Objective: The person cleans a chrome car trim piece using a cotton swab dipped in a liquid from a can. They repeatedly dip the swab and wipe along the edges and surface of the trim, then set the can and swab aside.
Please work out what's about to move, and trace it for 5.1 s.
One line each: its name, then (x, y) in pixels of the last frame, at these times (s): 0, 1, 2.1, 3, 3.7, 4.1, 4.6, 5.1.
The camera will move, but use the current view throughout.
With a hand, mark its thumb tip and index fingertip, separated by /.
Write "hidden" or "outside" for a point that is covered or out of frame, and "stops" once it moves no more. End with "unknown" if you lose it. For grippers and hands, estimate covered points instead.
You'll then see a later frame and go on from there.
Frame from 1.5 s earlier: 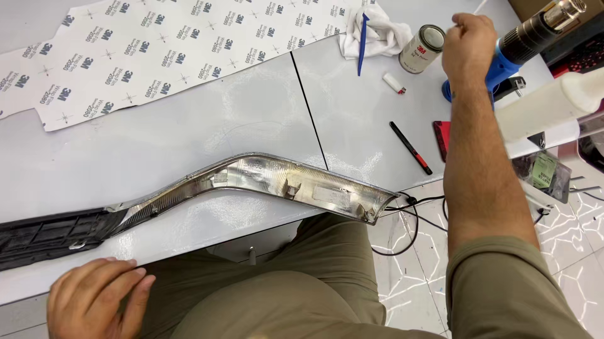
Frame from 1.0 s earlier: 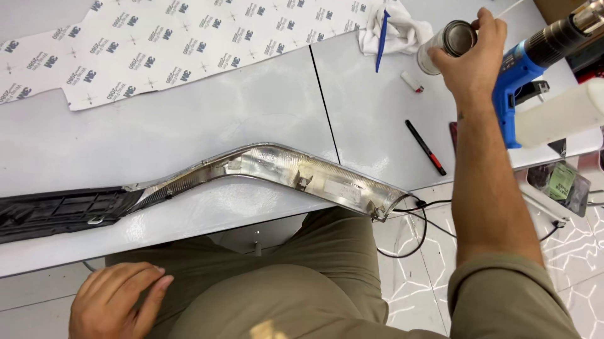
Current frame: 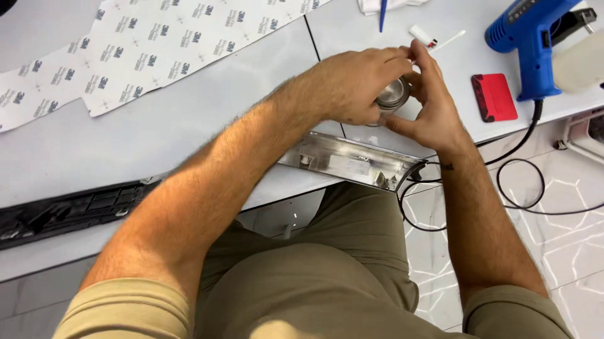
small metal 3M can: (387, 99) (375, 108) stops
white cotton swab: (447, 41) hidden (405, 98) (403, 96) (404, 98) (403, 98) (410, 92) (403, 97)
left hand: (374, 102)/(410, 75) (378, 130)/(381, 108) (380, 88)/(379, 93) (384, 88)/(393, 65) (379, 86)/(393, 64) (378, 88)/(386, 86) stops
right hand: (382, 118)/(417, 41) (378, 113)/(395, 84) (406, 96)/(413, 95) (403, 93)/(414, 93) (420, 100)/(416, 98) (408, 105)/(411, 103) (422, 92)/(413, 106) (417, 102)/(413, 100)

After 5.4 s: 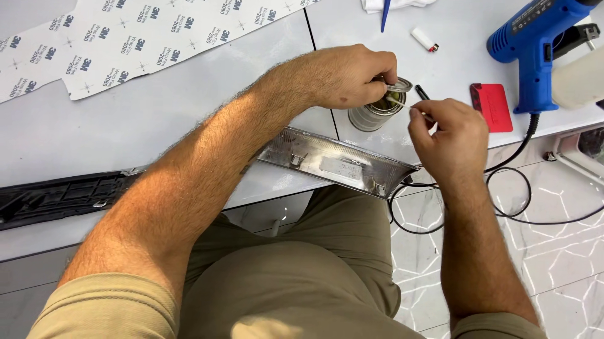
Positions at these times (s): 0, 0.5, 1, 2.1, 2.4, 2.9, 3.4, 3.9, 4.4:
round metal can lid: (397, 85) (382, 95) stops
white cotton swab: (405, 105) (448, 149) (376, 174) (275, 113) (273, 112) (174, 177) (145, 179) (149, 175) (113, 185)
chrome and black car trim piece: (277, 148) (277, 148) (277, 148) (202, 145) (181, 162) (145, 174) (144, 173) stops
left hand: (375, 89)/(383, 89) (334, 126)/(362, 92) (86, 237)/(71, 272) (24, 192)/(25, 172) outside outside/(6, 162) outside/(13, 160) outside/(15, 159) outside/(16, 158)
right hand: (417, 112)/(414, 114) (444, 164)/(441, 161) (374, 181)/(378, 181) (287, 122)/(292, 115) (285, 125)/(289, 121) (188, 169)/(182, 170) (158, 176)/(158, 180) (163, 170)/(158, 177) (132, 180)/(128, 185)

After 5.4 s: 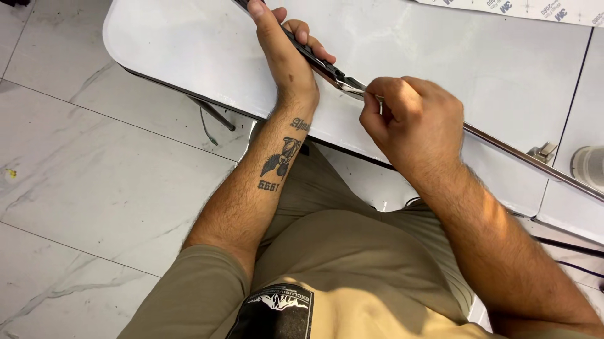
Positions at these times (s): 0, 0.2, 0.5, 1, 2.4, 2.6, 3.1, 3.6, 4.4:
white cotton swab: (360, 91) (369, 94) (391, 101) (409, 106) (474, 128) (451, 119) (464, 126) (524, 159) outside
chrome and black car trim piece: (359, 89) (368, 92) (381, 97) (387, 99) (383, 96) (384, 96) (383, 97) (382, 97) (353, 93)
left hand: (249, 12)/(288, 13) (249, 12)/(289, 13) (249, 12)/(288, 13) (248, 13)/(289, 13) (250, 13)/(285, 14) (248, 12)/(285, 13) (249, 14)/(287, 15) (259, 21)/(295, 32) (270, 36)/(277, 38)
right hand: (381, 91)/(376, 98) (392, 94)/(387, 98) (414, 102)/(407, 111) (438, 110)/(429, 119) (495, 129)/(501, 143) (475, 123)/(474, 134) (477, 121)/(491, 141) (542, 155)/(561, 189) outside

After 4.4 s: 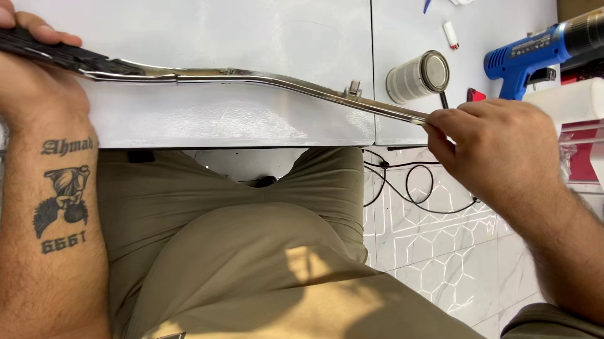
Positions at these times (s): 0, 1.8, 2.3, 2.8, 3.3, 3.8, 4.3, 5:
white cotton swab: (422, 122) (479, 147) (380, 118) (277, 86) (221, 89) (329, 123) (470, 164) (470, 162)
chrome and black car trim piece: (177, 74) hidden (173, 76) (185, 80) (185, 83) (193, 78) (190, 75) (173, 70)
right hand: (428, 120)/(438, 128) (485, 149)/(496, 148) (381, 115)/(396, 128) (287, 84)/(300, 98) (229, 90)/(240, 93) (340, 132)/(325, 135) (465, 172)/(464, 170) (469, 158)/(469, 158)

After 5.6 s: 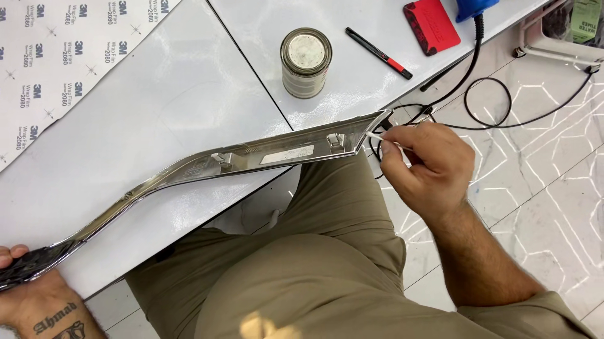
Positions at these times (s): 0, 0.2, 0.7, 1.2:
white cotton swab: (379, 137) (401, 118) (372, 158) (383, 151)
right hand: (394, 136)/(389, 138) (415, 118)/(408, 118) (379, 144)/(378, 149) (396, 145)/(390, 142)

